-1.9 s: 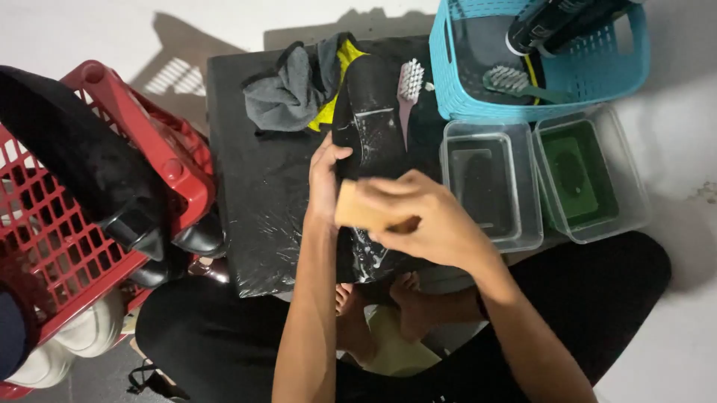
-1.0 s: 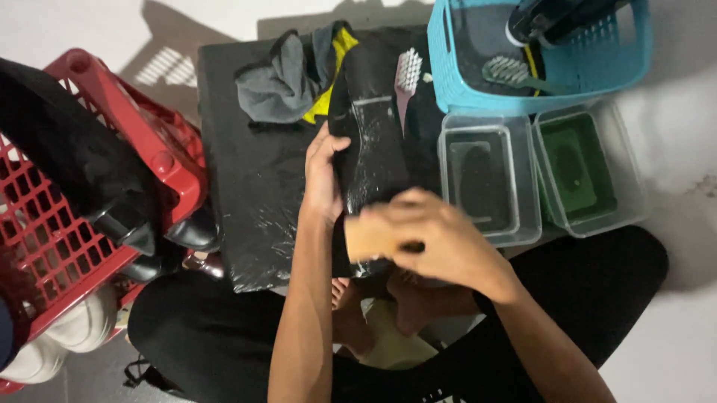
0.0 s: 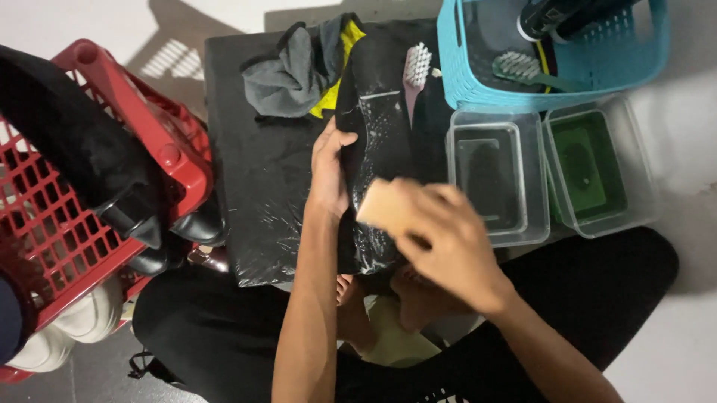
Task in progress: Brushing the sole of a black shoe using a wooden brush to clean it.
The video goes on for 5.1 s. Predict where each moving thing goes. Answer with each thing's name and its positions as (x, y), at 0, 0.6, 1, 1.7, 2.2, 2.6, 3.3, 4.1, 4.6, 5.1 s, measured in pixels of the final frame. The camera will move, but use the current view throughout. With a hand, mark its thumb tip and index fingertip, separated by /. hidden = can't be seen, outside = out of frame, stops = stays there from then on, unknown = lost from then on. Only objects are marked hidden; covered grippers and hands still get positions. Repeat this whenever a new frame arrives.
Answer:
wooden brush: (398, 214) (393, 221) (391, 223) (396, 222) (410, 164) (408, 186) (412, 170) (402, 186) (405, 190) (419, 160)
left hand: (353, 135)/(354, 106) (350, 137)/(355, 109) (342, 134)/(349, 107) (357, 133)/(364, 112) (360, 130)/(363, 107) (361, 121)/(362, 108) (370, 134)/(368, 117) (366, 133)/(364, 115) (366, 133)/(360, 107) (362, 127)/(361, 107)
right hand: (390, 234)/(393, 213) (383, 239)/(393, 197) (379, 239)/(392, 195) (401, 237)/(386, 214) (401, 181)/(402, 148) (404, 203)/(399, 166) (418, 199)/(408, 157) (407, 211)/(397, 174) (409, 219)/(399, 176) (423, 191)/(422, 132)

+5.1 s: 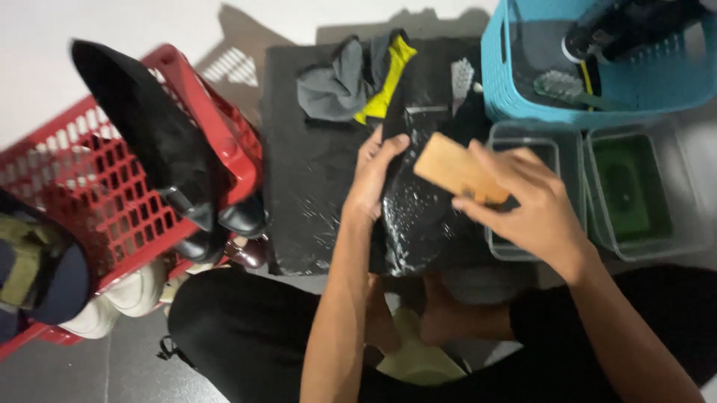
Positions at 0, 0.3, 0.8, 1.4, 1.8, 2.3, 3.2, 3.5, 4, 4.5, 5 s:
wooden brush: (462, 171) (457, 180) (455, 176) (457, 170) (459, 168) (441, 185) (459, 158) (452, 190) (443, 207) (420, 269) (428, 265)
right hand: (462, 202)/(468, 143) (459, 212)/(457, 153) (456, 206)/(455, 147) (457, 200)/(460, 145) (458, 200)/(459, 143) (450, 211)/(442, 168) (456, 184)/(461, 137) (456, 207)/(453, 166) (441, 230)/(447, 200) (428, 283)/(418, 264) (440, 276)/(426, 260)

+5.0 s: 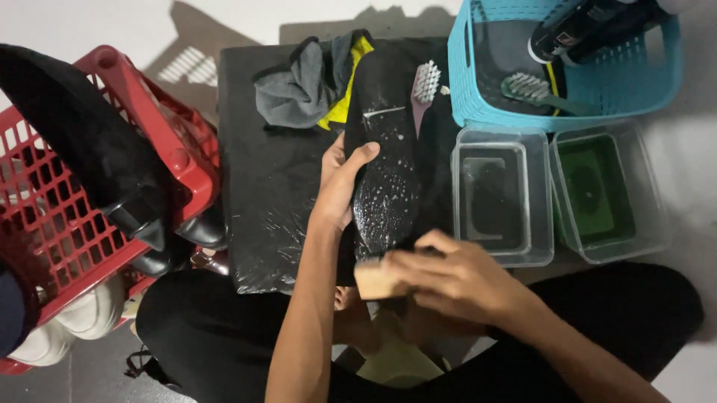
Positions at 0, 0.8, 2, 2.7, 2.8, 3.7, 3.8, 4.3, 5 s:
black pointed shoe: (384, 163) (382, 169) (380, 154) (375, 167) (373, 166) (384, 176) (383, 174) (382, 171) (382, 188)
wooden brush: (397, 278) (424, 189) (397, 192) (409, 150) (401, 150) (408, 114) (401, 116) (396, 88) (377, 138)
left hand: (376, 150)/(371, 134) (373, 148)/(371, 134) (349, 137)/(364, 131) (353, 141)/(369, 131) (354, 140)/(369, 130) (372, 154)/(373, 134) stops
right hand: (408, 289)/(394, 273) (426, 214)/(428, 177) (408, 220)/(391, 185) (401, 181)/(420, 129) (395, 182)/(410, 129) (399, 143)/(415, 88) (395, 151)/(405, 92) (388, 112)/(403, 71) (376, 160)/(377, 124)

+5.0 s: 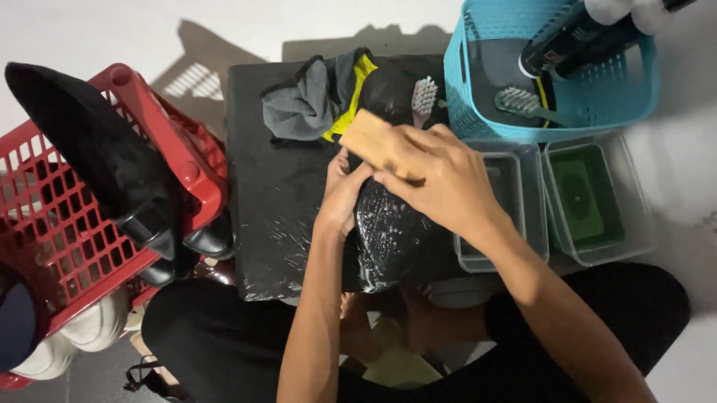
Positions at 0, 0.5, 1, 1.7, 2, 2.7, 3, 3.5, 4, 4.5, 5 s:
black pointed shoe: (387, 196) (386, 181) stops
wooden brush: (383, 147) (411, 117) (399, 89) (406, 103) (407, 107) (404, 109) (406, 103) (397, 96) stops
left hand: (382, 165)/(374, 142) (380, 165)/(372, 137) (376, 166)/(367, 138) (380, 166)/(370, 139) (377, 167)/(367, 139) (378, 167)/(367, 140) (376, 163)/(369, 142) (372, 163)/(362, 137) stops
right hand: (382, 167)/(383, 134) (399, 137)/(417, 102) (401, 113)/(407, 85) (404, 132)/(402, 83) (407, 138)/(404, 89) (400, 140)/(407, 91) (398, 137)/(408, 88) (390, 130)/(398, 78) (389, 128)/(393, 79) (379, 127)/(392, 86) (380, 126)/(391, 85)

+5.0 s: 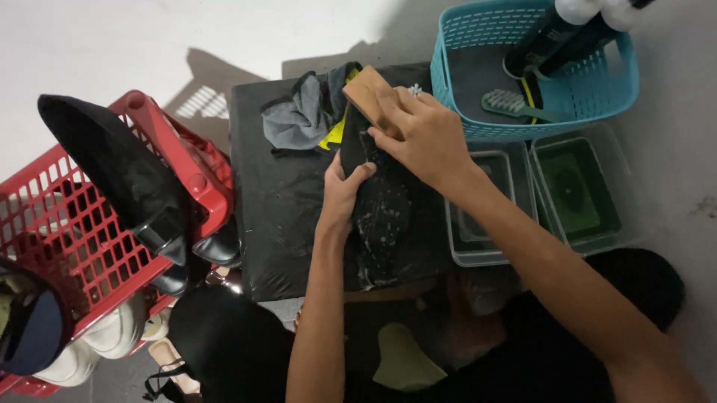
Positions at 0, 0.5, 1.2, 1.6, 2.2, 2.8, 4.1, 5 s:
left hand: (371, 166)/(359, 143) (370, 167)/(359, 144) (372, 167)/(364, 150) (373, 164)/(365, 145) (373, 163)/(365, 147) (374, 165)/(366, 150) (379, 168)/(366, 145) (388, 170)/(372, 147)
right hand: (369, 131)/(377, 93) (371, 126)/(376, 86) (373, 128)/(379, 92) (376, 125)/(382, 89) (377, 113)/(380, 85) (375, 130)/(379, 88) stops

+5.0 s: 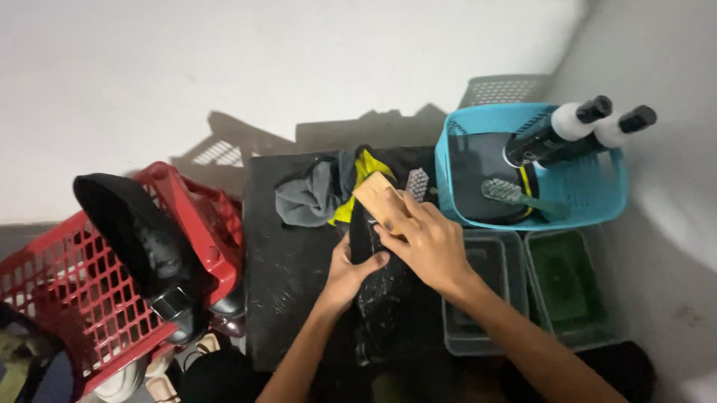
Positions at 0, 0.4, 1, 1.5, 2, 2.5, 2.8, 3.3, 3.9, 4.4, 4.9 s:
black pointed shoe: (381, 269) (382, 268) (377, 259) (378, 256) (379, 257) (379, 253) (380, 254) (379, 256) (381, 257) (382, 253) (381, 249)
wooden brush: (384, 205) (384, 203) (384, 178) stops
left hand: (390, 257)/(376, 231) (391, 254)/(378, 229) (390, 257)/(377, 230) (390, 256)/(377, 228) (390, 255)/(378, 226) (388, 253)/(375, 225) (389, 252)/(378, 223) (389, 252)/(376, 225) (387, 248)/(374, 222) (387, 246)/(375, 222) (385, 243)/(373, 216)
right hand: (381, 223)/(380, 188) (380, 219)/(378, 188) (384, 197)/(400, 205) (378, 201)/(389, 194) (371, 199)/(384, 191) (373, 197)/(384, 187) (373, 200)/(383, 187) (369, 199)/(379, 185) (371, 206)/(381, 190) stops

